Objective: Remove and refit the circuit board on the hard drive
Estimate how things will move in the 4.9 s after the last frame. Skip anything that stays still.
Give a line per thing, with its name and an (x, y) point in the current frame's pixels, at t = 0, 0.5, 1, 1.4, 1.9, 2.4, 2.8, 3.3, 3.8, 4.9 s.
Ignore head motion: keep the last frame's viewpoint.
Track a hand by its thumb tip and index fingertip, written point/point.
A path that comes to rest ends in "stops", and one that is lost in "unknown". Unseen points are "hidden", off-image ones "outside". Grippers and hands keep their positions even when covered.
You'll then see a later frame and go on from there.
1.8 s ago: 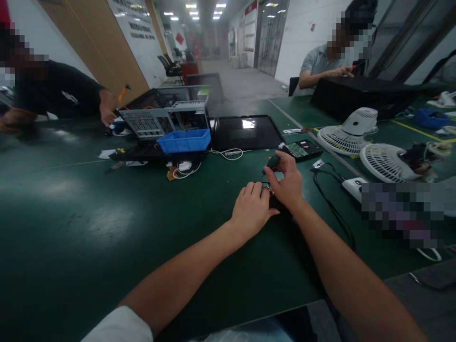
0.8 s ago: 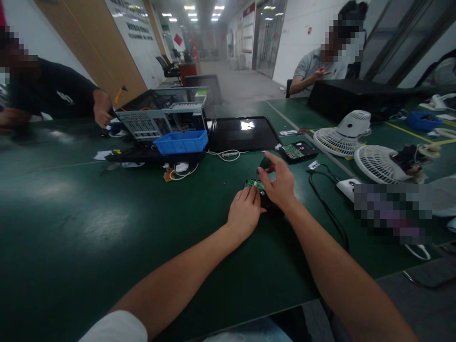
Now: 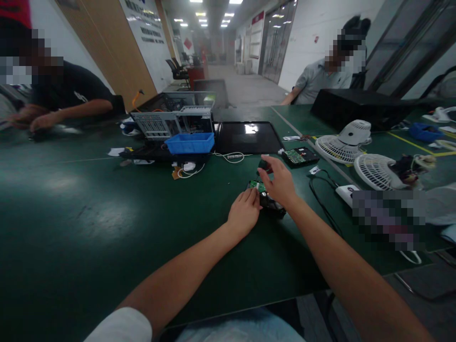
hard drive with green circuit board: (265, 197) (260, 196) (254, 197) (253, 197) (254, 195) stops
green-handled screwdriver: (263, 166) (259, 166) (256, 167) (256, 167) (256, 167) (254, 167) (254, 168) (253, 168) (256, 167) (258, 168)
left hand: (260, 205)/(260, 192) (259, 208)/(256, 192) (251, 212)/(249, 194) (253, 212)/(249, 194) (251, 210)/(250, 192) stops

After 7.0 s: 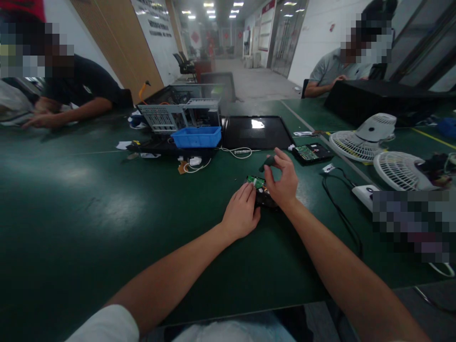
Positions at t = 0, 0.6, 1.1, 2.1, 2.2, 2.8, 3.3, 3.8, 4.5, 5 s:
left hand: (258, 208)/(258, 187) (258, 208)/(259, 187) (258, 208)/(259, 188) (258, 208)/(259, 187) (258, 208)/(259, 187) (242, 191)/(240, 180) (241, 191)/(244, 186) stops

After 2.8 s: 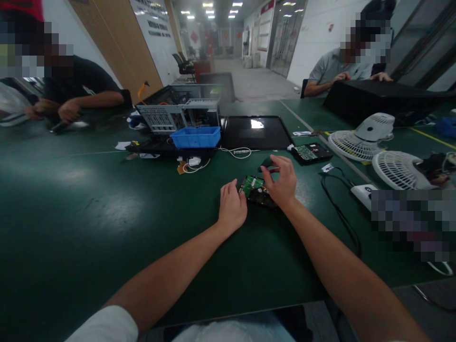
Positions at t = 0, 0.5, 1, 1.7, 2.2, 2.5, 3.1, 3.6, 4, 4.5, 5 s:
green-handled screwdriver: (266, 163) (266, 164) (267, 163) (266, 164) (267, 163) (267, 163) (270, 165) (274, 167) (280, 167) (279, 169) (290, 167)
left hand: (241, 191)/(239, 180) (241, 191)/(244, 186) (240, 192)/(244, 185) (241, 192)/(244, 186) (241, 192)/(244, 185) (241, 192)/(244, 185) (241, 192)/(244, 185) (241, 192)/(244, 185) (242, 193)/(243, 185) (248, 197)/(247, 188) (269, 213)/(251, 186)
right hand: (264, 169)/(270, 156) (265, 170)/(271, 156) (264, 170)/(271, 154) (262, 170)/(271, 156) (264, 168)/(274, 157) (268, 167)/(274, 156) (268, 168)/(276, 158) (270, 167)/(277, 157) (278, 166)/(281, 161) (282, 164)/(278, 167) (288, 163)/(293, 161)

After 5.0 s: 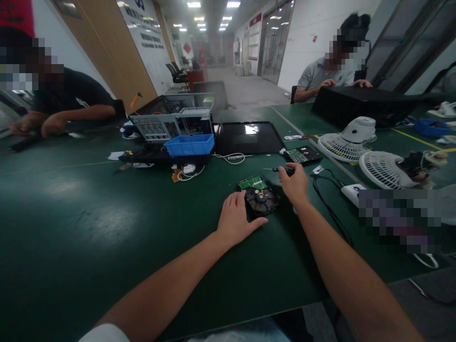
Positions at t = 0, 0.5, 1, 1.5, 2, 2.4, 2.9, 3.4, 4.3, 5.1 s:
hard drive with green circuit board: (259, 196) (257, 192) (256, 191) (257, 191) (256, 191) (256, 191) (254, 189) (249, 189) stops
left hand: (265, 217)/(246, 191) (247, 204)/(245, 190) (254, 206)/(247, 189) (253, 206)/(246, 189) (264, 210)/(247, 184) (272, 206)/(248, 179) (265, 207)/(248, 180) (250, 210)/(236, 182) (229, 185)/(227, 179) (224, 186)/(225, 188)

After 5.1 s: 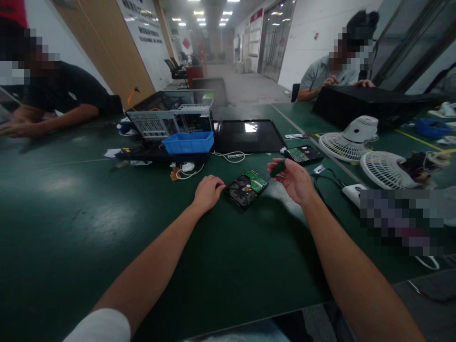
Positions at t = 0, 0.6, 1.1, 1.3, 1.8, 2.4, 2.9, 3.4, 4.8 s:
left hand: (224, 185)/(224, 187) (207, 180)/(208, 179) (250, 197)/(234, 177) (254, 204)/(234, 178) (246, 200)/(237, 178) (257, 204)/(254, 179) (257, 199)/(256, 181) (255, 196)/(255, 181) (255, 195)/(255, 181)

